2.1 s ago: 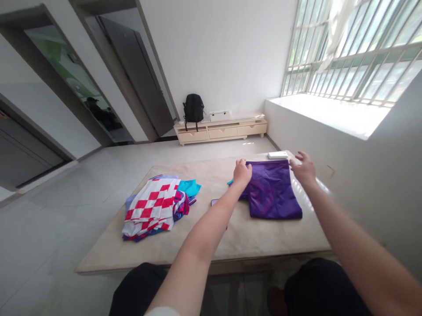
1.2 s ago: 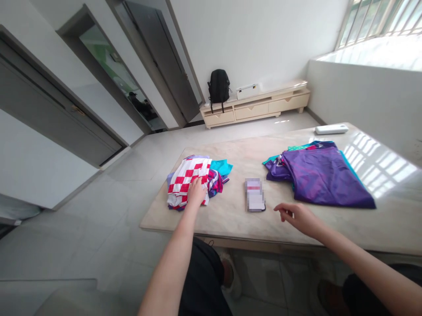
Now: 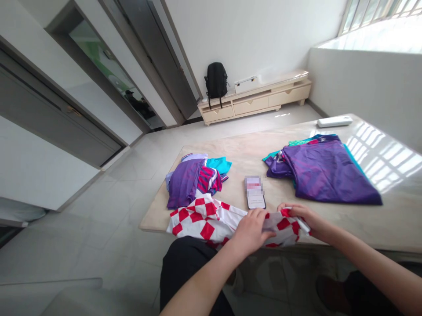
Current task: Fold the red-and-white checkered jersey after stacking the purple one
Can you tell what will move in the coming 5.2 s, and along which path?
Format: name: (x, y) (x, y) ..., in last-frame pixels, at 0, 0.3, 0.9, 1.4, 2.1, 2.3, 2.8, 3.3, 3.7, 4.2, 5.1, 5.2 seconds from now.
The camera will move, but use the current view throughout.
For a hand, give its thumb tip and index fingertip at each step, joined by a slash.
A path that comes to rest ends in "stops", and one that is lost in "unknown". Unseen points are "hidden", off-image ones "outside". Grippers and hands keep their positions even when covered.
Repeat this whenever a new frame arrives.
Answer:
red-and-white checkered jersey: (228, 224) (238, 224) (270, 232) (271, 232) (279, 232) (289, 238) (281, 238) (299, 235) (283, 250) (300, 224) (313, 215) (311, 219)
left hand: (277, 230)/(272, 214) (278, 226)/(268, 221) (284, 231)/(278, 235) (278, 217)/(272, 230) (247, 231)/(246, 229) (252, 230)/(252, 228) (287, 223)/(285, 228) (272, 232)/(273, 229) (283, 237)/(287, 232) (299, 240)/(292, 233) (293, 236)/(289, 221) (294, 239)/(294, 227)
right hand: (285, 213)/(281, 213) (282, 222)/(273, 207) (298, 193)/(295, 191) (289, 209)/(278, 191) (297, 201)/(294, 199) (315, 187)/(313, 184) (281, 224)/(266, 211) (295, 211)/(292, 211) (278, 240)/(284, 244) (315, 198)/(307, 195) (342, 177)/(350, 168) (328, 182)/(336, 165)

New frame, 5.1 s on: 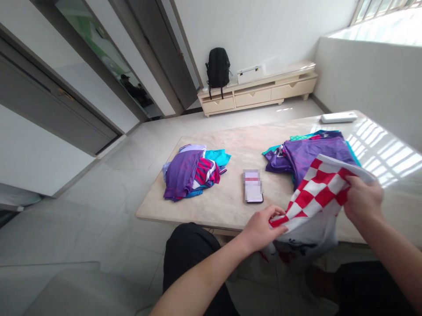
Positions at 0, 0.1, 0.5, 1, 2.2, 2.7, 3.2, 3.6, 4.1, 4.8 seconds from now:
red-and-white checkered jersey: (313, 212) (311, 216) (303, 234) (298, 232) (296, 233) outside outside outside outside outside
left hand: (290, 232)/(286, 218) (291, 235)/(291, 223) (286, 229)/(284, 218) (289, 228)/(281, 216) (251, 218)/(257, 221) (215, 284)/(222, 276) (202, 289)/(208, 283) (209, 271)/(219, 271) (211, 288)/(220, 285) (232, 302)/(237, 281)
right hand: (343, 175)/(351, 166) (328, 180)/(337, 163) (280, 226)/(279, 224) (287, 215)/(280, 207) (317, 191)/(316, 188) outside/(365, 297) outside outside outside (334, 279)/(330, 267)

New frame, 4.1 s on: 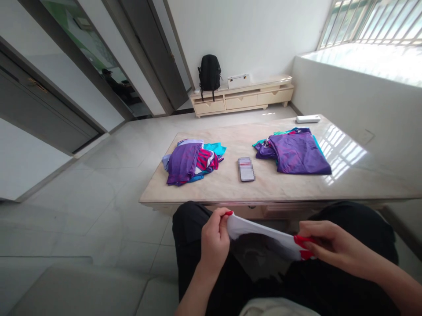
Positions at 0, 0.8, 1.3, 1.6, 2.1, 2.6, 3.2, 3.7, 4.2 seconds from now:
red-and-white checkered jersey: (264, 243) (273, 239) (270, 243) (288, 256) (279, 260) (276, 265) (270, 242) (269, 237) (266, 233)
left hand: (226, 215)/(231, 214) (238, 228)/(242, 215) (234, 226)/(234, 227) (238, 230)/(242, 243) (281, 257)/(285, 271) (277, 256)/(286, 260) (257, 226)/(260, 226) (257, 228)/(262, 225) (251, 215)/(251, 217)
right hand: (301, 243)/(309, 255) (301, 209)/(300, 208) (308, 221)/(307, 229) unknown

